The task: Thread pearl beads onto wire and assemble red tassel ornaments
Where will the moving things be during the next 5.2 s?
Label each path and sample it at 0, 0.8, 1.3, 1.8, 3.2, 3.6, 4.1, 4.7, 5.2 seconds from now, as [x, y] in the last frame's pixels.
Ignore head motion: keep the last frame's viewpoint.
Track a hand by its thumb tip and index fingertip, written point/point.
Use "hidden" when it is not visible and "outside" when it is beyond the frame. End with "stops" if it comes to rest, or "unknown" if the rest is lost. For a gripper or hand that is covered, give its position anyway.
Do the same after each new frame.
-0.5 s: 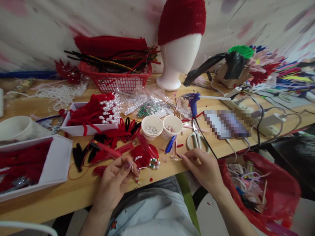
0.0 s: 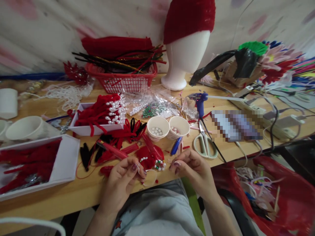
pale cord with pearl beads: [140, 173] [139, 166] [139, 167] [139, 167] [140, 168] [141, 168] [140, 174] [140, 172] [159, 170]
short thin threading wire: [173, 164] hidden hidden hidden hidden hidden hidden [183, 151] hidden
left hand: [140, 166]/[137, 166] [138, 162]/[134, 161] [139, 162]/[134, 164] [140, 162]/[135, 163] [141, 161]/[137, 162] [140, 162]/[137, 163] [136, 166]/[136, 166] [133, 161]/[134, 163] [151, 165]/[149, 166]
right hand: [176, 158]/[177, 163] [145, 169]/[144, 175] [145, 170]/[145, 176] [145, 169]/[144, 176] [145, 169]/[142, 173] [145, 170]/[143, 174] [145, 175]/[143, 181] [187, 156]/[182, 157] [173, 169]/[170, 168]

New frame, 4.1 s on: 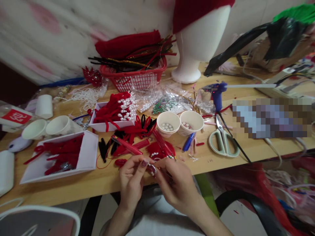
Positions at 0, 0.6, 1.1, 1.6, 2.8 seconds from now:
pale cord with pearl beads: [151, 168] [151, 167] [169, 166] [174, 167] [160, 159]
left hand: [147, 160]/[147, 161] [143, 155]/[146, 158] [161, 160]/[159, 161] [173, 160]/[172, 164] [147, 147]/[149, 150]
right hand: [155, 169]/[154, 175] [200, 153]/[195, 154] [185, 165]/[181, 164] [179, 169]/[175, 164] [175, 166]/[174, 170]

